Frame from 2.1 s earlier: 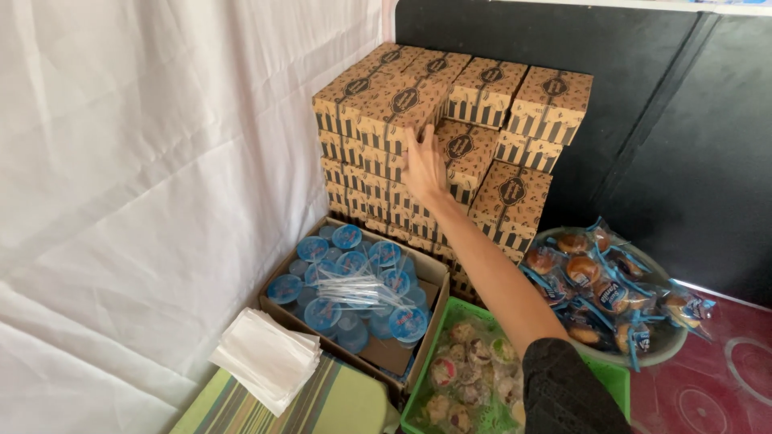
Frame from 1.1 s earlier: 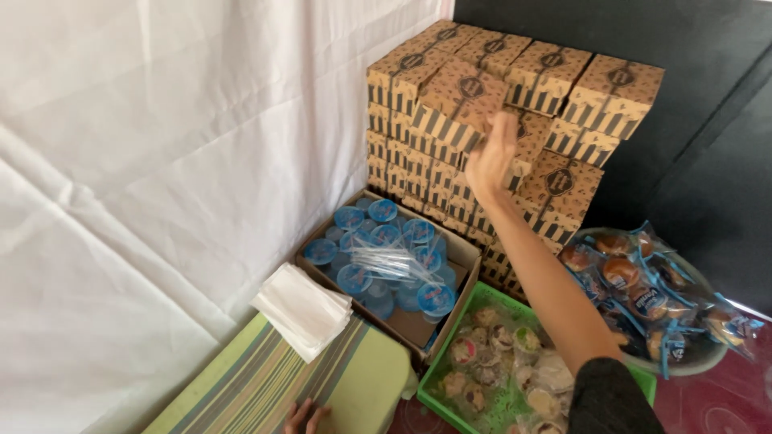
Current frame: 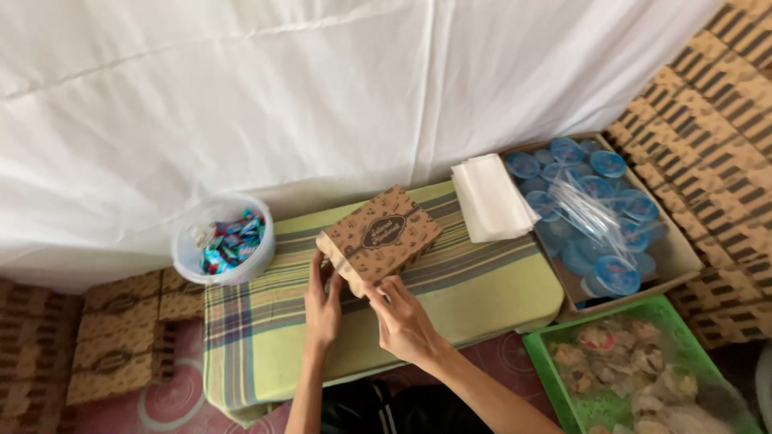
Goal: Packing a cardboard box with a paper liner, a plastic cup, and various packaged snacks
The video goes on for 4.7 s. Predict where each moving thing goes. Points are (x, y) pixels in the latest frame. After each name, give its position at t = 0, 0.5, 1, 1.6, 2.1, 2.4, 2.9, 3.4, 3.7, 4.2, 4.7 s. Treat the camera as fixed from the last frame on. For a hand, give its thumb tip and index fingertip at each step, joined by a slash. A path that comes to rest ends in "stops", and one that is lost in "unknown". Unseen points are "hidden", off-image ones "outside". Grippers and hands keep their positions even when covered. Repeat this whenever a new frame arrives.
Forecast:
patterned cardboard snack box: (380, 239) (371, 238) (384, 247) (378, 226) (373, 220) stops
left hand: (337, 270)/(328, 248) (342, 275)/(335, 249) (368, 289)/(345, 250) (335, 172)/(319, 180) (336, 227)/(305, 209) (327, 258)/(319, 234) (337, 230)/(320, 217) (338, 235)/(316, 213) (335, 230)/(320, 213) (334, 230)/(320, 212) (341, 274)/(325, 241)
right hand: (376, 303)/(363, 281) (419, 267)/(432, 231) (443, 260)/(437, 238) (430, 255)/(431, 234) (434, 253)/(433, 234) (433, 254)/(439, 232) (432, 254)/(434, 232) stops

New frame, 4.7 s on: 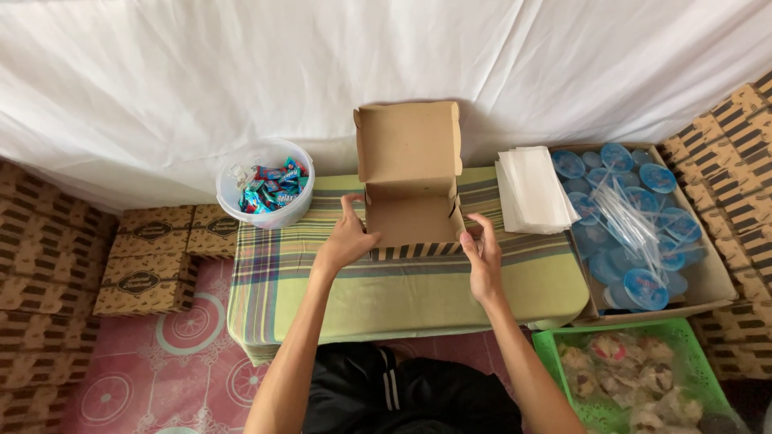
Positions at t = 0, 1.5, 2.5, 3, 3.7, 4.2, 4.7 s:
white paper liner: (537, 189) (537, 189) (532, 181) (533, 183) (559, 174) (569, 185) (574, 190)
left hand: (373, 239)/(362, 204) (370, 211)/(371, 200) stops
right hand: (467, 236)/(470, 220) (468, 230)/(450, 202) (528, 206)/(536, 199) (545, 196)/(548, 198) (611, 181)/(604, 182) (619, 192)/(615, 194) (627, 194)/(621, 199)

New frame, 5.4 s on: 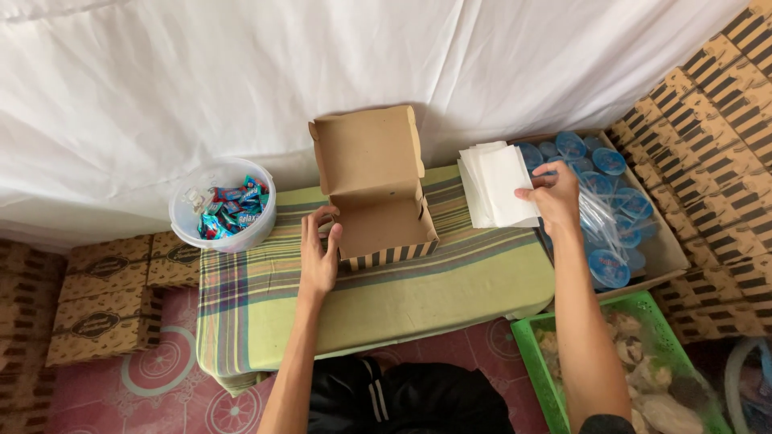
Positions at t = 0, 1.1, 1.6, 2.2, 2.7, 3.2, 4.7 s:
patterned cardboard snack box: (375, 199) (374, 199) (363, 213) (375, 208) (373, 194) stops
white paper liner: (507, 186) (504, 164) (399, 172) (375, 180) (371, 231) (367, 233) (368, 209)
right hand: (513, 194)/(534, 174) (529, 172)/(547, 132) (434, 175)/(435, 130) (402, 187)/(373, 162) (392, 220)/(369, 211) (390, 227)/(377, 218) (397, 217)/(390, 217)

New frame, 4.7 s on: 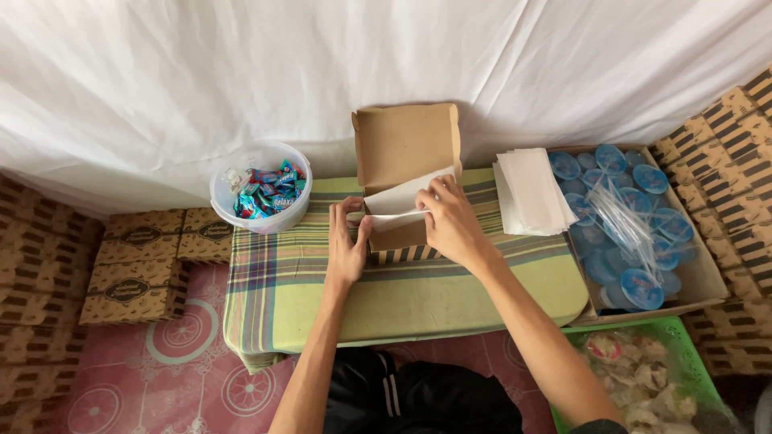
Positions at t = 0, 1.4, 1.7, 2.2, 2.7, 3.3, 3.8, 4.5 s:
white paper liner: (403, 204) (404, 212) (399, 212) (393, 214) (390, 217) (403, 216) stops
right hand: (430, 214)/(423, 214) (394, 234)/(406, 227) (390, 227)/(404, 218) (388, 221)/(401, 212) (390, 220)/(400, 208) (372, 225)/(377, 210) (372, 220)/(377, 205) (383, 226)/(389, 209)

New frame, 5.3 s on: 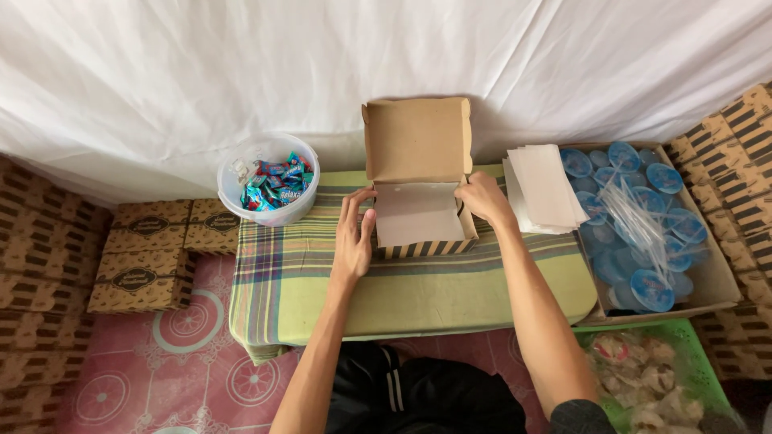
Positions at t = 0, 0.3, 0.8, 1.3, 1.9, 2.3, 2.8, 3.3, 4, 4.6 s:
left hand: (368, 207)/(378, 192) (369, 207)/(377, 193) (381, 190)/(372, 184) (365, 195)/(365, 183) (369, 199)/(367, 189) (368, 198)/(366, 185) (381, 206)/(368, 181) (377, 210)/(369, 186) stops
right hand: (463, 189)/(469, 199) (459, 201)/(464, 206) (461, 205)/(468, 190) (457, 203)/(463, 189) (457, 202)/(461, 189) (457, 199)/(480, 185) (466, 197)/(464, 186) (575, 242)/(580, 233) (623, 281)/(674, 275) (707, 282)/(661, 264)

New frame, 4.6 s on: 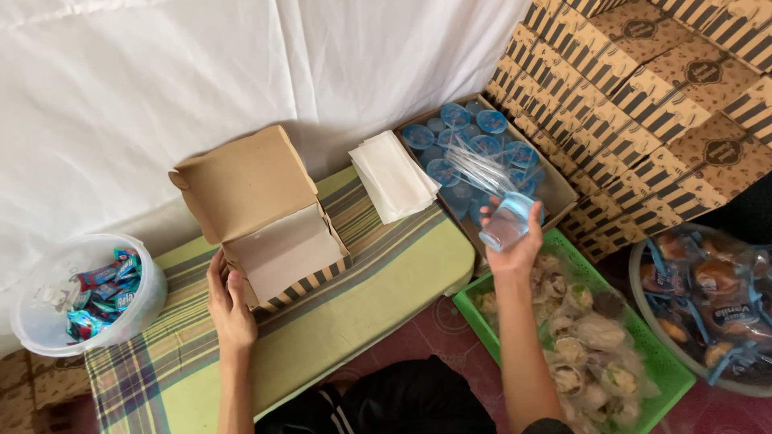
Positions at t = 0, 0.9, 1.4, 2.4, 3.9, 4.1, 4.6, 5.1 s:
plastic water cup with blue lid: (508, 222) (322, 241) (263, 271) stops
thin wrapped straw: hidden hidden hidden hidden hidden (479, 195) (462, 198) (365, 216)
left hand: (231, 270)/(221, 248) (226, 271)/(217, 247) (220, 276)/(234, 247) (223, 273)/(238, 259) stops
right hand: (541, 203)/(508, 201) (324, 227)/(314, 201) (242, 268)/(268, 244) (255, 250)/(268, 244) (481, 194)/(483, 192) (479, 194)/(483, 193) (460, 186)/(459, 187) (365, 201)/(365, 198)

